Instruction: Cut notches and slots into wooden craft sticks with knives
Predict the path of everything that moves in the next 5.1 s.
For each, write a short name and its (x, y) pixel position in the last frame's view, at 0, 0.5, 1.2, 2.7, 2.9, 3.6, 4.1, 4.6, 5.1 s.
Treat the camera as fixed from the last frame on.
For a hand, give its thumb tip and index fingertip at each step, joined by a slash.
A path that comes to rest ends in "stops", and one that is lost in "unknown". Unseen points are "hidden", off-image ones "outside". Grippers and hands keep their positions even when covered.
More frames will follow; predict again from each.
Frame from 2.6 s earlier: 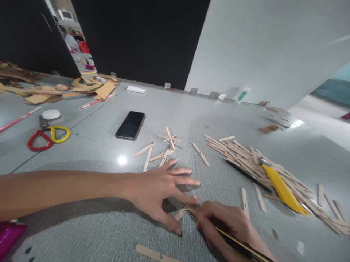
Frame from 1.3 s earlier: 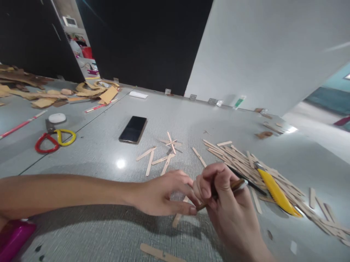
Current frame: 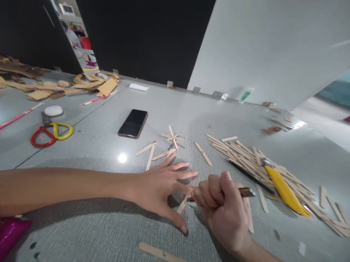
slim black and gold craft knife: (221, 196) (222, 192) (221, 200) (208, 197) (206, 196) (219, 190) (220, 193) (225, 210) (225, 209)
wooden craft stick with marked notch: (184, 203) (184, 202) (183, 201) (179, 191) (175, 195) (185, 191) stops
left hand: (185, 244)/(201, 201) (185, 242)/(202, 200) (186, 241)/(202, 202) (194, 209)/(197, 204) (194, 197)/(191, 201) (181, 222)/(197, 192) (184, 221)/(194, 194) (187, 214)/(202, 181) (186, 215)/(202, 182)
right hand: (226, 166)/(224, 206) (227, 162)/(225, 200) (224, 170)/(220, 207) (190, 182)/(187, 179) (184, 182)/(186, 177) (214, 160)/(220, 196) (222, 166)/(219, 200) (225, 184)/(226, 217) (224, 181)/(226, 217)

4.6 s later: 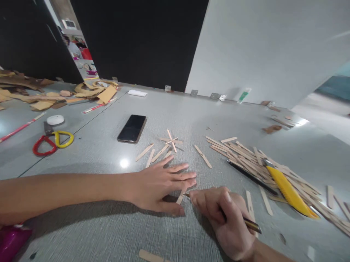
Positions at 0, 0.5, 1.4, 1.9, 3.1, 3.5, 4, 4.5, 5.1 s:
slim black and gold craft knife: (223, 213) (223, 211) (224, 215) (224, 215) (270, 203) (225, 198) stops
right hand: (222, 185)/(225, 219) (221, 182)/(226, 219) (220, 186)/(225, 222) (221, 187)/(227, 222) (248, 166)/(261, 212) (228, 169)/(229, 207) (230, 167)/(230, 206) (230, 171)/(229, 210) (228, 170)/(227, 207)

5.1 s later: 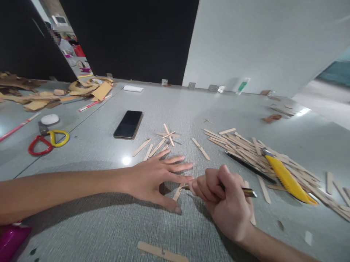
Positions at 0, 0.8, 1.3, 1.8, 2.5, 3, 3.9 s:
slim black and gold craft knife: (221, 190) (220, 194) (216, 194) (221, 198) (227, 176) (207, 164) (214, 218)
wooden craft stick with marked notch: (179, 191) (179, 191) (179, 190) (179, 191) (183, 185) stops
left hand: (179, 218)/(197, 186) (179, 216)/(198, 184) (181, 213)/(196, 185) (180, 212)/(196, 179) (185, 196)/(182, 178) (177, 179)/(167, 190) (180, 181)/(170, 188)
right hand: (224, 160)/(224, 197) (219, 165)/(222, 201) (206, 166)/(219, 201) (222, 164)/(227, 205) (224, 142)/(230, 180) (199, 148)/(200, 166) (206, 207)/(200, 218)

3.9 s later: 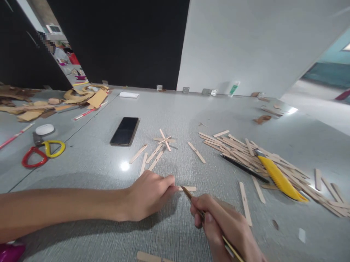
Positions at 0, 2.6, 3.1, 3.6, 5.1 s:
slim black and gold craft knife: (211, 222) hidden hidden (216, 233) (216, 193)
wooden craft stick with marked notch: (182, 188) (203, 244) (199, 240) (197, 220) (184, 184)
left hand: (177, 186)/(168, 194) outside (205, 237)/outside (198, 219)/(182, 239) (170, 180)/(168, 188)

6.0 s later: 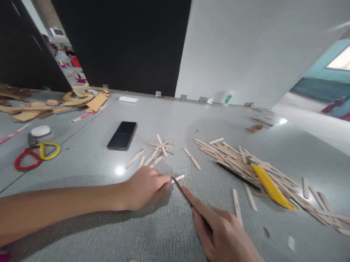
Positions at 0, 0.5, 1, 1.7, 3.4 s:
slim black and gold craft knife: (195, 208) (194, 212) (188, 208) (187, 206) (187, 211)
right hand: (195, 209)/(182, 186) (197, 212)/(182, 187) (196, 219)/(183, 192) (197, 219)/(182, 188) (208, 241)/(190, 201)

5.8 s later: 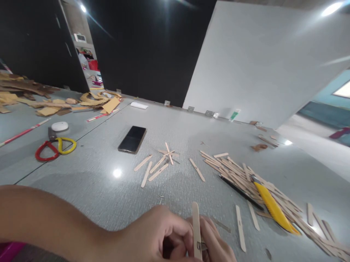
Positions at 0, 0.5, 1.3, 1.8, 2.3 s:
slim black and gold craft knife: hidden (198, 210) (190, 219) (190, 221) (191, 222)
wooden craft stick with marked notch: (197, 239) (184, 194) (180, 196) stops
left hand: outside (182, 197)/(165, 207) (175, 197)/(163, 205) stops

